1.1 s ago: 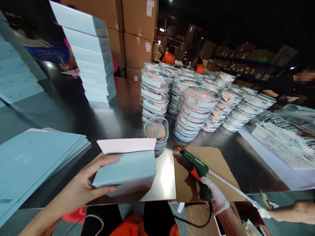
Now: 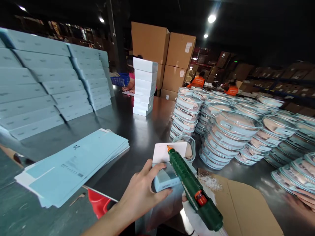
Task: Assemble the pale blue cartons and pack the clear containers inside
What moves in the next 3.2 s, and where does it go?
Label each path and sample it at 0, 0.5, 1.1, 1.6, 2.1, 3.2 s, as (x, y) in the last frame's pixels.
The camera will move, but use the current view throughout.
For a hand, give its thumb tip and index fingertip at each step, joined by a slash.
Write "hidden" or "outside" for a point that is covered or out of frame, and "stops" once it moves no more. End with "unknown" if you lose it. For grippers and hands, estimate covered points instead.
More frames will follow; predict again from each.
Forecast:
pale blue carton: (167, 180) (166, 181) (164, 180) (161, 182) hidden (153, 143)
pale blue carton: (79, 164) (79, 164) (79, 164) (79, 164) (79, 164) (88, 156)
green hot glue gun: (194, 190) (236, 198) (220, 204) stops
left hand: (164, 187)/(166, 167) (155, 185)/(159, 166) (150, 193)/(156, 174) (151, 190)/(159, 186) (121, 158)/(116, 144) (78, 145)/(66, 143)
right hand: (183, 195)/(186, 182) (226, 206)/(214, 208) (191, 192)/(202, 158) (182, 194)/(171, 188) unknown

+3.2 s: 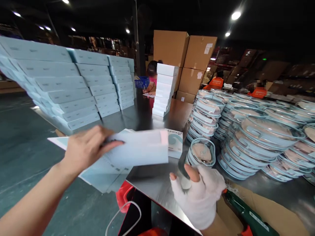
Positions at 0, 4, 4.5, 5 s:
pale blue carton: (125, 149) (185, 210) (182, 219) (187, 225)
green hot glue gun: (249, 216) (227, 230) (264, 223) (262, 223)
left hand: (121, 140)/(111, 137) (177, 217)/(180, 195) (171, 220)/(174, 196) (172, 226)/(175, 205)
right hand: (177, 167)/(179, 164) (214, 232)/outside (258, 226)/(250, 226) outside/(224, 188)

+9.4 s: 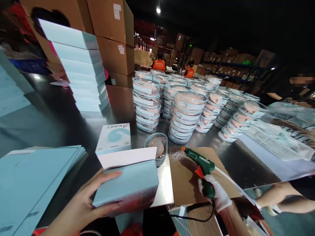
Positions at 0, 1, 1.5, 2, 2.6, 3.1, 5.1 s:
pale blue carton: (128, 180) (142, 169) (136, 174) (132, 176) (125, 182) (130, 179) (111, 126)
pale blue carton: (32, 184) (32, 184) (32, 184) (32, 184) (32, 184) (32, 184) (131, 167)
green hot glue gun: (201, 165) (162, 173) hidden hidden (188, 162) stops
left hand: (115, 197)/(117, 174) (137, 179)/(136, 161) (129, 178)/(128, 161) (119, 201)/(125, 174) (117, 193)/(122, 185) (85, 177)/(96, 159) (89, 179)/(109, 154)
right hand: (205, 171)/(199, 180) (156, 183)/(156, 174) unknown

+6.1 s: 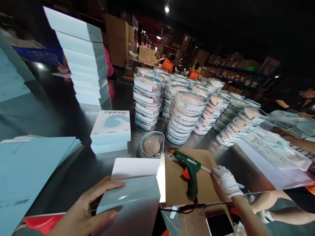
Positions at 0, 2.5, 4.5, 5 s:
pale blue carton: (133, 200) (122, 207) (64, 188) (124, 176)
clear oval container: (152, 144) (152, 144) (152, 141) (165, 137)
green hot glue gun: (188, 168) hidden (180, 173) (180, 173)
left hand: (116, 205)/(122, 184) (94, 232)/(105, 201) (23, 205)/(47, 182) (92, 206)/(109, 164)

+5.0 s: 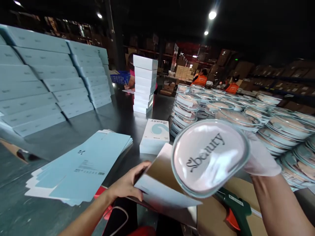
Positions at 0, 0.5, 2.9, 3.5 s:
pale blue carton: (165, 184) (162, 184) (174, 176) (166, 179)
clear oval container: (209, 157) (160, 176) hidden hidden
green hot glue gun: (235, 206) (235, 206) (193, 190) (233, 193)
left hand: (144, 201)/(153, 168) (141, 212)/(147, 170) (168, 185)/(168, 167) (156, 185)/(159, 166)
right hand: (223, 129)/(211, 137) (188, 200)/(184, 171) (183, 199)/(183, 191) (228, 200)/(217, 203)

